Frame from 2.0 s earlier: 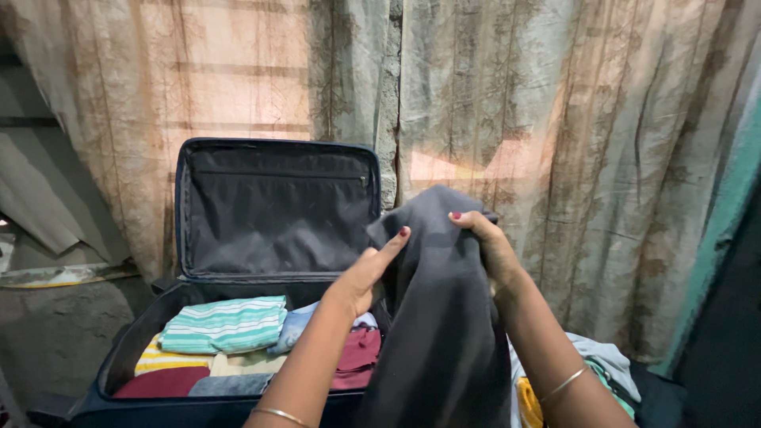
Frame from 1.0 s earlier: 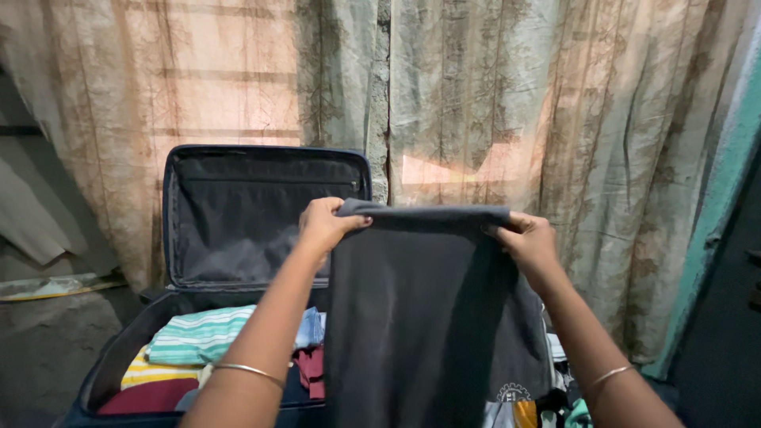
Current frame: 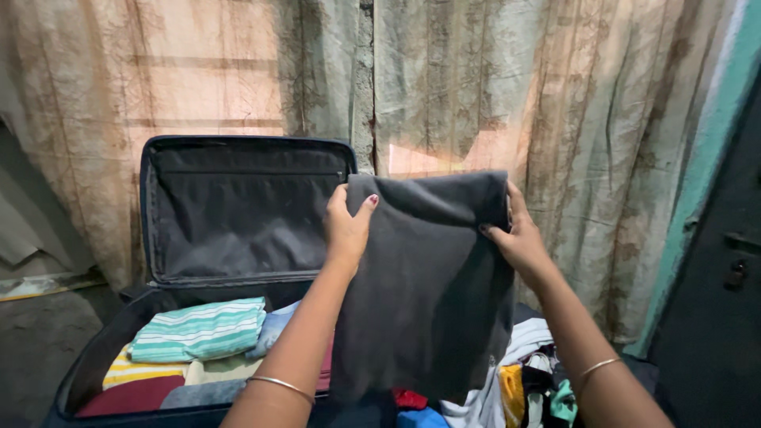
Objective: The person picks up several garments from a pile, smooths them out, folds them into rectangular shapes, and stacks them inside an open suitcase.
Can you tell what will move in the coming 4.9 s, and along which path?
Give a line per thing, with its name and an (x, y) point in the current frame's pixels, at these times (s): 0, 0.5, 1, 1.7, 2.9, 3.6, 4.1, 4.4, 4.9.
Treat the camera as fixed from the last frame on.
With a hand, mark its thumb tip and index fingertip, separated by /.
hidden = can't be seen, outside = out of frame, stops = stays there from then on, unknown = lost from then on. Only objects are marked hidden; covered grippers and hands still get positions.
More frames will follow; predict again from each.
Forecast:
dark gray garment: (424, 283) (417, 288) (404, 312) (401, 321) (378, 281) (387, 246) (433, 273) (431, 270) (412, 279)
left hand: (374, 197)/(360, 191) (348, 197)/(344, 196) (378, 208)/(373, 209) (359, 210)/(351, 219) (369, 264)/(371, 257) (368, 244)/(332, 209) (390, 228)/(393, 216) (394, 234)/(395, 216) (377, 270)/(365, 240)
right hand: (483, 226)/(503, 175) (483, 214)/(467, 204) (416, 228)/(406, 222) (411, 246)/(405, 248) (397, 261)/(390, 242) (414, 246)/(426, 219) (477, 229)/(466, 231) (468, 267)/(462, 264) (448, 279)/(439, 257)

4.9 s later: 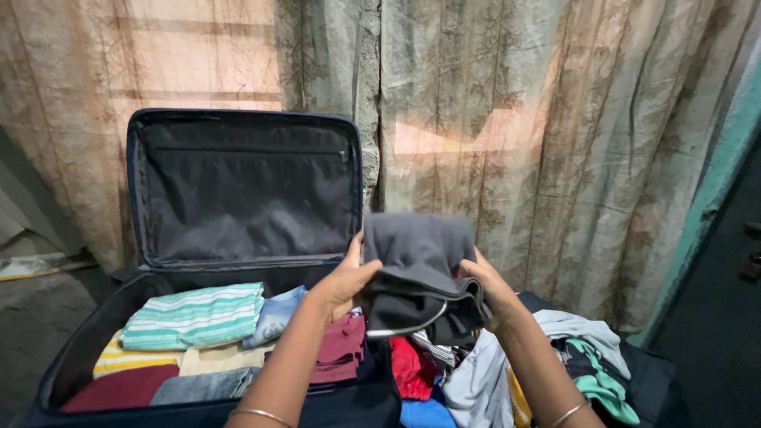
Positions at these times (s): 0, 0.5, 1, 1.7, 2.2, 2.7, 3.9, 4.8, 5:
dark gray garment: (420, 271) (411, 223) (379, 258) (304, 284) (229, 352) stops
left hand: (383, 262)/(369, 229) (395, 228)/(395, 222) (337, 249)/(369, 245) (281, 291)/(273, 281) (197, 358)/(194, 350) (221, 332)/(211, 310) (219, 353)/(207, 327) (279, 333)/(260, 320) (344, 321)/(333, 306)
right hand: (459, 272)/(448, 248) (388, 276)/(398, 240) (414, 239)/(426, 216) (322, 269)/(324, 276) (252, 344)/(265, 341) (224, 312)/(235, 294) (233, 356)/(243, 326) (318, 322)/(314, 315) (400, 309)/(392, 306)

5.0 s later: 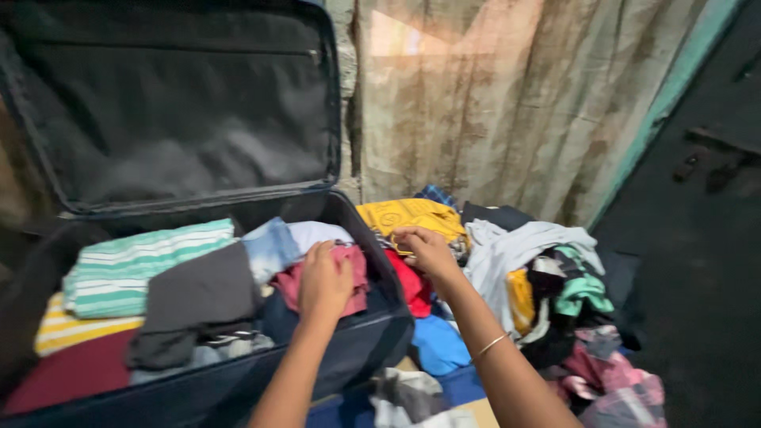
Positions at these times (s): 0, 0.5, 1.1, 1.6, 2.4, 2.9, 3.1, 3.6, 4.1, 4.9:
light blue-gray printed T-shirt: (509, 254) (509, 254) (521, 250) (513, 194) (457, 226) (430, 273) (459, 243) (441, 237) (491, 241) (506, 237)
left hand: (344, 256)/(328, 240) (488, 273)/(479, 268) (532, 268)/(507, 248) (442, 216)/(431, 211) (366, 186)/(365, 182) (433, 186)/(411, 178) (407, 235)/(403, 216) (429, 139)/(438, 140) (527, 162)/(501, 159) (523, 192)/(496, 169)
right hand: (406, 237)/(395, 235) (522, 235)/(513, 233) (547, 205)/(550, 201) (609, 86)/(606, 99) (520, 147)/(505, 139) (461, 195)/(455, 204) (516, 128)/(493, 135) (512, 232)/(497, 176) (496, 140)/(488, 151) (521, 112)/(502, 126)

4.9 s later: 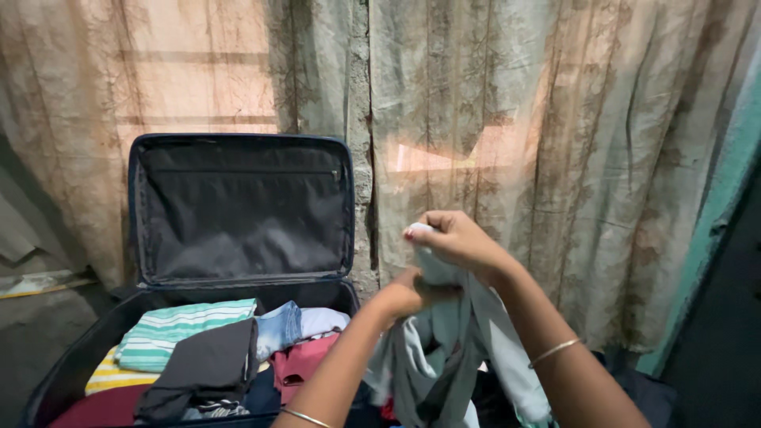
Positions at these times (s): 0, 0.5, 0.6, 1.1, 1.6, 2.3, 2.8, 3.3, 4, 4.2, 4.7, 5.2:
light blue-gray printed T-shirt: (447, 335) (419, 315) (425, 314) (443, 363) (426, 366) (415, 358) (392, 346) (388, 331) (392, 289) (405, 284) (382, 328) (371, 334)
left hand: (453, 293)/(441, 271) (405, 277)/(386, 257) (392, 270)/(380, 263) (343, 310)/(325, 296) (327, 296)/(324, 309) (359, 302)/(374, 294) (348, 242)/(356, 247) (342, 218)/(350, 221) (319, 221)/(329, 235) (315, 233)/(313, 244) (371, 277)/(370, 260) (389, 292)/(387, 273)
right hand: (414, 228)/(414, 236) (474, 240)/(462, 243) (466, 228)/(455, 231) (479, 274)/(476, 280) (469, 296)/(456, 293) (421, 258)/(421, 260) (405, 296)/(386, 263) (411, 298)/(402, 293) (455, 266)/(457, 254) (467, 240)/(471, 230) (375, 251)/(360, 233) (372, 223)/(361, 214)

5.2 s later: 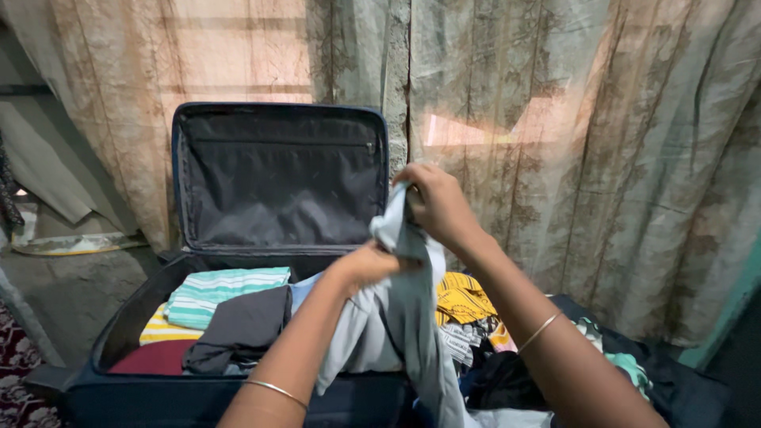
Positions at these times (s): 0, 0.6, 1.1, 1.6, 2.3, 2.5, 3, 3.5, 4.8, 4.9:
light blue-gray printed T-shirt: (402, 307) (364, 246) (348, 271) (331, 273) (318, 270) (311, 271) (350, 241) (364, 295) (426, 267) (429, 267)
left hand: (420, 266)/(419, 247) (314, 158)/(310, 157) (313, 179)/(302, 186) (284, 191)/(286, 186) (280, 187)/(281, 181) (262, 188)/(261, 186) (257, 187)/(254, 198) (298, 182)/(283, 197) (372, 194)/(402, 222) (391, 207)/(417, 244)
right hand: (406, 196)/(395, 186) (454, 253)/(452, 235) (390, 276)/(394, 266) (391, 292)/(395, 287) (367, 310)/(365, 293) (362, 326)/(360, 314) (458, 217)/(454, 213) (434, 307)/(415, 291) (438, 194)/(432, 192) (448, 179)/(440, 178)

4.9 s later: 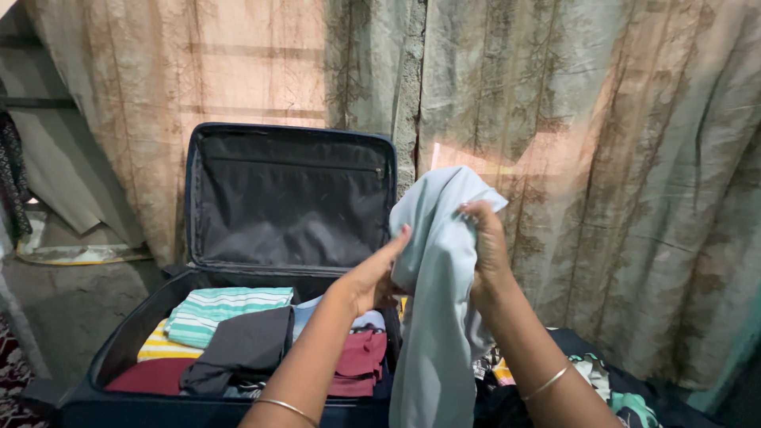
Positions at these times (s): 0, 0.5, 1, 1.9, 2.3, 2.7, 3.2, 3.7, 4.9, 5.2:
light blue-gray printed T-shirt: (440, 291) (454, 307) (456, 293) (473, 299) (477, 294) (471, 304) (453, 297) (464, 291) (439, 309) (426, 301)
left hand: (403, 229)/(427, 267) (384, 214)/(402, 212) (396, 196)/(378, 171) (408, 215)/(404, 195) (403, 198)/(409, 202) (456, 230)/(452, 231) (472, 212)/(468, 217) (455, 204)/(445, 182) (424, 249)/(430, 247) (404, 236)/(412, 235)
right hand: (462, 205)/(453, 204) (499, 214)/(489, 211) (529, 209)/(519, 209) (535, 219)/(541, 205) (530, 219)/(526, 222) (496, 248)/(514, 224) (463, 262)/(461, 226) (488, 244)/(487, 231) (467, 252)/(462, 251) (462, 255)/(449, 254)

